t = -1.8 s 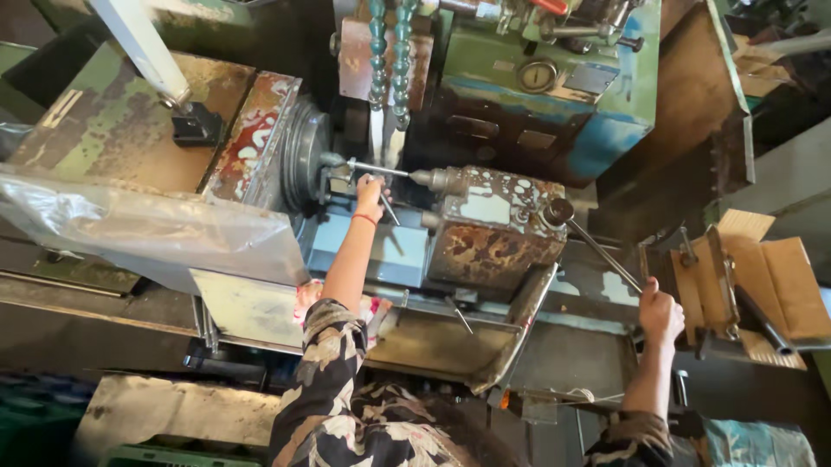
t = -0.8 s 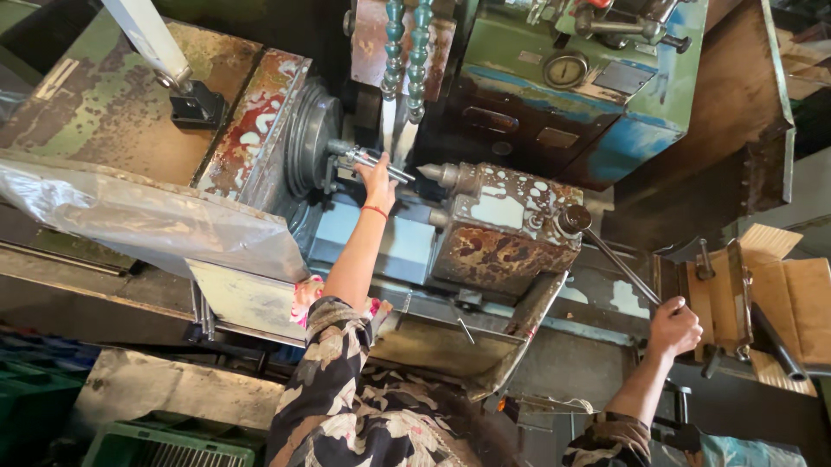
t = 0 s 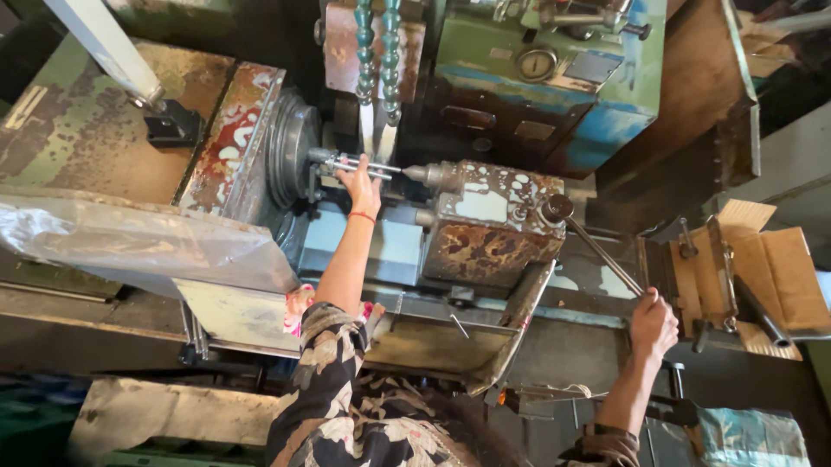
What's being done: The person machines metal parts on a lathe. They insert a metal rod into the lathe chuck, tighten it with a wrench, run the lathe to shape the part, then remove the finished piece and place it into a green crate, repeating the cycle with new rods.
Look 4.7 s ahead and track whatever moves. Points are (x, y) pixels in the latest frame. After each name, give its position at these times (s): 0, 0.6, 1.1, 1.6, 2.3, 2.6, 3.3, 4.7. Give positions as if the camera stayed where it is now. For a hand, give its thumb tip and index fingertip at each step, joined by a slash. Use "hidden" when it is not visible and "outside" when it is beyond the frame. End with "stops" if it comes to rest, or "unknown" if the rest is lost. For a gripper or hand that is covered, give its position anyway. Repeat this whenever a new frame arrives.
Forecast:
long steel tailstock lever: (606, 258) (569, 198) stops
slim steel rod: (361, 170) (345, 152) (254, 289) (222, 346) (207, 363) (245, 336) hidden hidden
slim steel rod: (371, 165) (364, 116) (364, 116) hidden hidden hidden hidden hidden
ring-shaped metal lathe dog with screw: (335, 162) (342, 143) (254, 287) (222, 343) (206, 361) (227, 317) (390, 347) (374, 344)
ring-shaped metal lathe dog with screw: (344, 158) (337, 110) (337, 110) hidden hidden hidden hidden hidden
left hand: (364, 144)/(341, 144) (367, 148)/(360, 168) (273, 274)/(266, 289) (236, 320)/(241, 343) (213, 335)/(227, 356) (257, 329)/(262, 336) (270, 365)/(269, 355) (264, 372)/(258, 357)
right hand: (651, 282)/(650, 296) (543, 366)/(531, 369) (474, 320)/(474, 313) (261, 316)/(264, 333) (236, 344)/(239, 333) (253, 307)/(254, 303) (419, 347)/(419, 344) (400, 344)/(403, 338)

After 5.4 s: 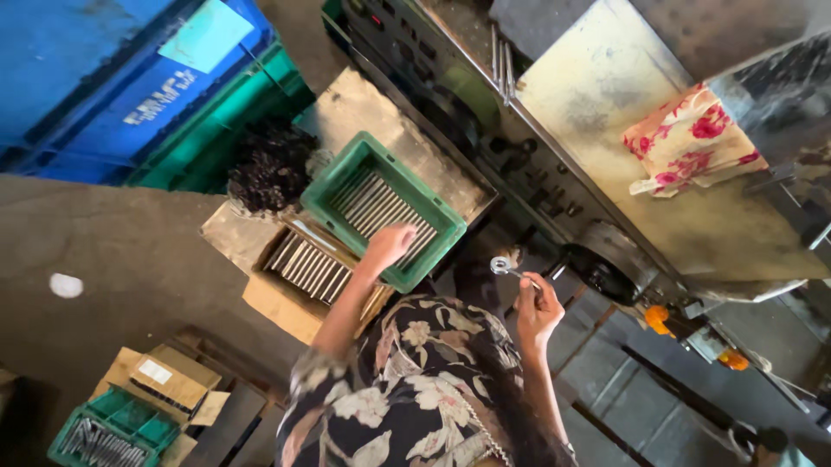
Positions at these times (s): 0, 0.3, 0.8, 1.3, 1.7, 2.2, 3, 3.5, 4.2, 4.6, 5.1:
long steel tailstock lever: outside outside outside outside outside outside outside outside outside outside (813, 282)
slim steel rod: hidden hidden hidden (386, 257) (460, 220) (471, 254) (460, 254) (491, 256) (482, 271) (529, 252) (647, 128)
ring-shaped metal lathe dog with screw: (500, 265) (489, 240) (488, 250) (471, 231) (479, 201) (479, 235) (484, 211) (498, 231) (509, 227) (541, 198) (638, 81)
left hand: (417, 234)/(419, 227) (375, 270)/(377, 290) (385, 275)/(373, 283) (375, 269)/(370, 274) (471, 213)/(470, 204) (481, 255)/(484, 236) (504, 230)/(498, 224) (515, 251)/(510, 242) (526, 242)/(517, 239) (556, 213)/(549, 208) (690, 65)/(673, 69)
right hand: (524, 281)/(527, 274) (513, 254)/(515, 247) (509, 265)/(513, 257) (494, 244)/(496, 236) (505, 222)/(503, 213) (499, 231)/(486, 246) (505, 240)/(513, 233) (518, 267)/(514, 255) (521, 272)/(505, 275) (543, 252)/(541, 255) outside

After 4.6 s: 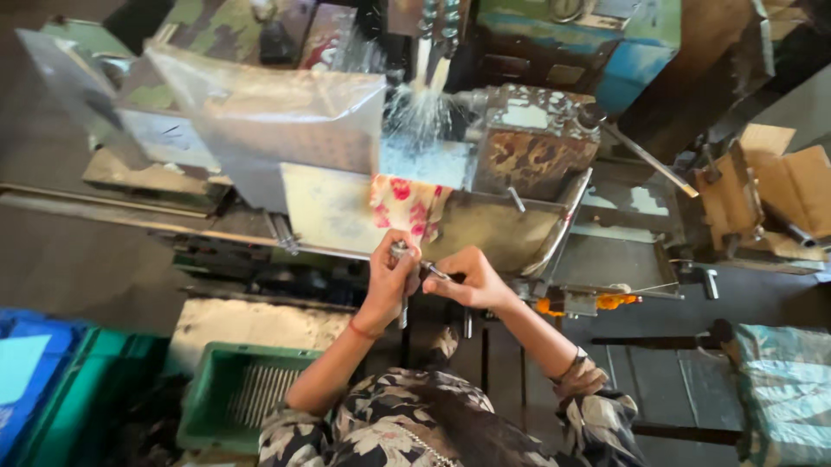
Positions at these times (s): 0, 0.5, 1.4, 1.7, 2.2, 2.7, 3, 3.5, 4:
long steel tailstock lever: (649, 158) (634, 163) (628, 192) (631, 194) (635, 200) (638, 201) (633, 206) (634, 198) (634, 198)
slim steel rod: hidden hidden (400, 147) (414, 149) (408, 157) (399, 153) (399, 151) (397, 138) (338, 269)
slim steel rod: (403, 288) (433, 159) (416, 162) (425, 146) (418, 148) (409, 142) (410, 141) (412, 128) (412, 128)
ring-shaped metal lathe dog with screw: (400, 249) (414, 140) (397, 146) (404, 130) (393, 145) (381, 144) (383, 144) (385, 133) (387, 121)
ring-shaped metal lathe dog with screw: hidden hidden (380, 135) (390, 130) (383, 145) (372, 147) (373, 148) (370, 120) (337, 267)
left hand: (417, 250)/(411, 252) (433, 112)/(427, 121) (409, 131)/(395, 124) (419, 113)/(408, 111) (416, 130)/(396, 131) (403, 130)/(376, 128) (401, 128)/(375, 128) (391, 110)/(386, 124) (355, 252)/(359, 255)
right hand: (434, 286)/(438, 290) (661, 174)/(667, 179) (681, 222)/(678, 241) (695, 219)/(690, 234) (700, 224)/(691, 238) (704, 224)/(696, 239) (688, 239)/(685, 256) (602, 345)/(598, 357) (590, 334)/(573, 339)

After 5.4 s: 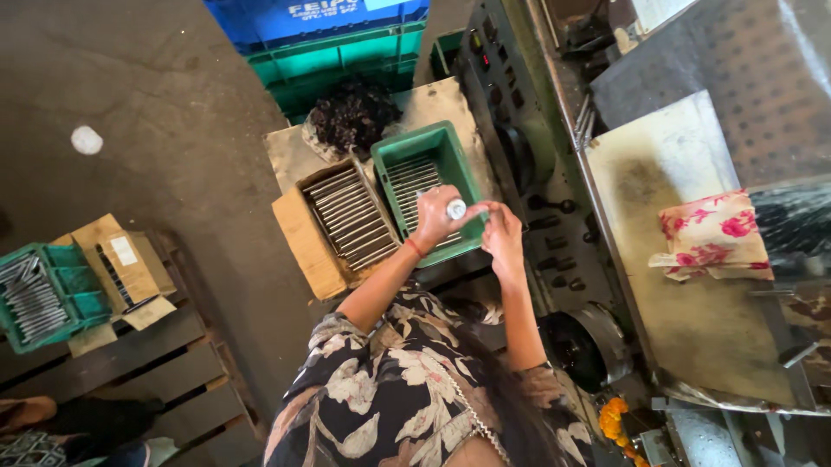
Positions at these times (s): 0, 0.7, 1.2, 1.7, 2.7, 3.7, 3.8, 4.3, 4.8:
slim steel rod: (454, 209) (435, 184) (445, 194) (446, 197) (480, 214) hidden hidden hidden hidden
slim steel rod: hidden hidden hidden hidden hidden hidden hidden (387, 259) (445, 222)
ring-shaped metal lathe dog with screw: (456, 209) (435, 183) (446, 193) (447, 196) (502, 187) (543, 274) (541, 276) (526, 281) (502, 230)
left hand: (482, 203)/(457, 205) (459, 168)/(449, 188) (470, 182)/(453, 201) (472, 183)/(456, 204) (517, 191)/(514, 204) (387, 267)/(374, 264) (395, 267)/(377, 259) (398, 252)/(389, 257) (452, 226)/(450, 232)
right hand: (493, 204)/(477, 209) (484, 194)/(470, 197) (492, 195)/(477, 199) (485, 193)/(471, 194) (523, 195)/(525, 189) (562, 296)/(564, 292) (560, 299)/(561, 294) (543, 302)/(544, 298) (517, 251)/(521, 244)

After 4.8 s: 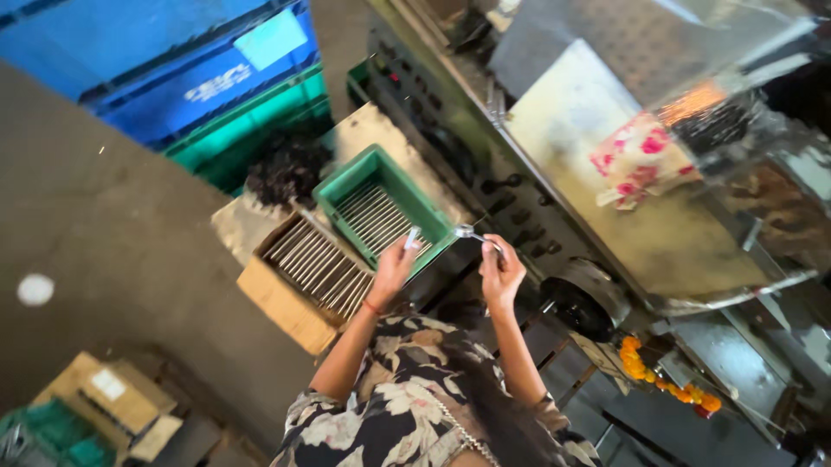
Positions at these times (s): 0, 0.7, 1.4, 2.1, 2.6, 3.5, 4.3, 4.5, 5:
long steel tailstock lever: hidden outside outside outside outside outside (809, 339) (801, 341) (810, 342)
slim steel rod: (409, 243) (452, 252) (449, 262) (499, 249) (502, 276) (572, 253) (635, 146) (632, 144) (647, 128)
ring-shaped metal lathe dog with screw: (465, 231) (458, 250) (469, 228) (504, 245) (533, 246) (616, 236) (640, 120) (632, 119) (642, 101)
left hand: (418, 244)/(418, 250) (471, 269)/(467, 243) (483, 231)/(476, 231) (524, 257)/(514, 250) (536, 252)/(531, 250) (619, 234)/(609, 236) (659, 102)/(648, 100) (650, 104)/(638, 99) (656, 107)/(640, 92)
right hand: (487, 245)/(488, 237) (493, 249)/(481, 262) (494, 252)/(499, 246) (523, 271)/(527, 260) (529, 287)/(519, 291) (607, 266)/(600, 278) (826, 396)/(795, 413) (812, 403)/(784, 415) outside/(812, 415)

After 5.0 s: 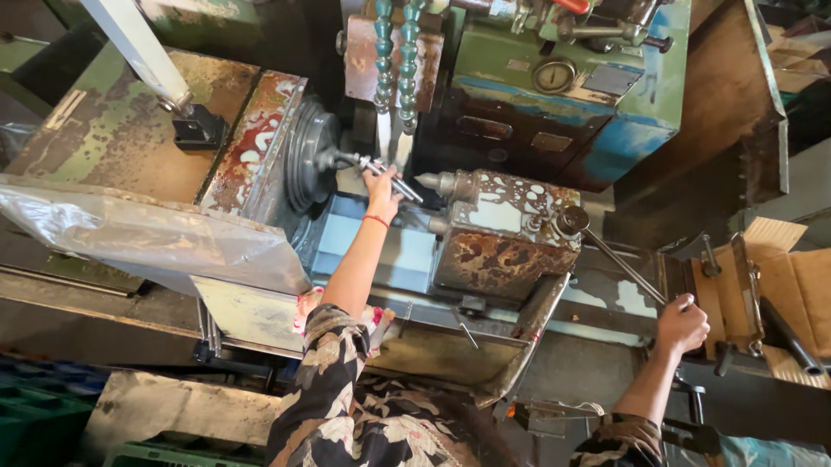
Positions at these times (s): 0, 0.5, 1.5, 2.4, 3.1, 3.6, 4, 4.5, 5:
long steel tailstock lever: (627, 269) (626, 267) (623, 267) (621, 273) (609, 277) (609, 277) (609, 277) hidden hidden
slim steel rod: (390, 182) (390, 181) (383, 174) (380, 174) (377, 233) (275, 334) (241, 366) (219, 415) (207, 416)
slim steel rod: (399, 182) (396, 177) (389, 172) (389, 172) (386, 161) (386, 161) hidden hidden hidden
ring-shaped metal lathe dog with screw: (365, 163) (364, 172) (357, 166) (353, 168) (375, 223) (276, 331) (241, 364) (222, 410) (205, 414)
ring-shaped metal lathe dog with screw: (378, 165) (372, 168) (363, 163) (361, 165) (358, 155) (358, 155) hidden hidden hidden
left hand: (398, 156)/(380, 151) (399, 158)/(372, 155) (388, 146)/(356, 146) (377, 142)/(352, 144) (397, 229)/(388, 241) (292, 325)/(275, 331) (254, 338)/(258, 359) (234, 383)/(224, 407) (210, 386)/(228, 401)
right hand: (694, 284)/(685, 300) (696, 282)/(685, 298) (686, 285)/(678, 298) (662, 297)/(661, 304) (565, 394)/(559, 397) (506, 327)/(505, 322) (282, 347)/(281, 361) (253, 366)/(246, 377) (236, 383)/(234, 381)

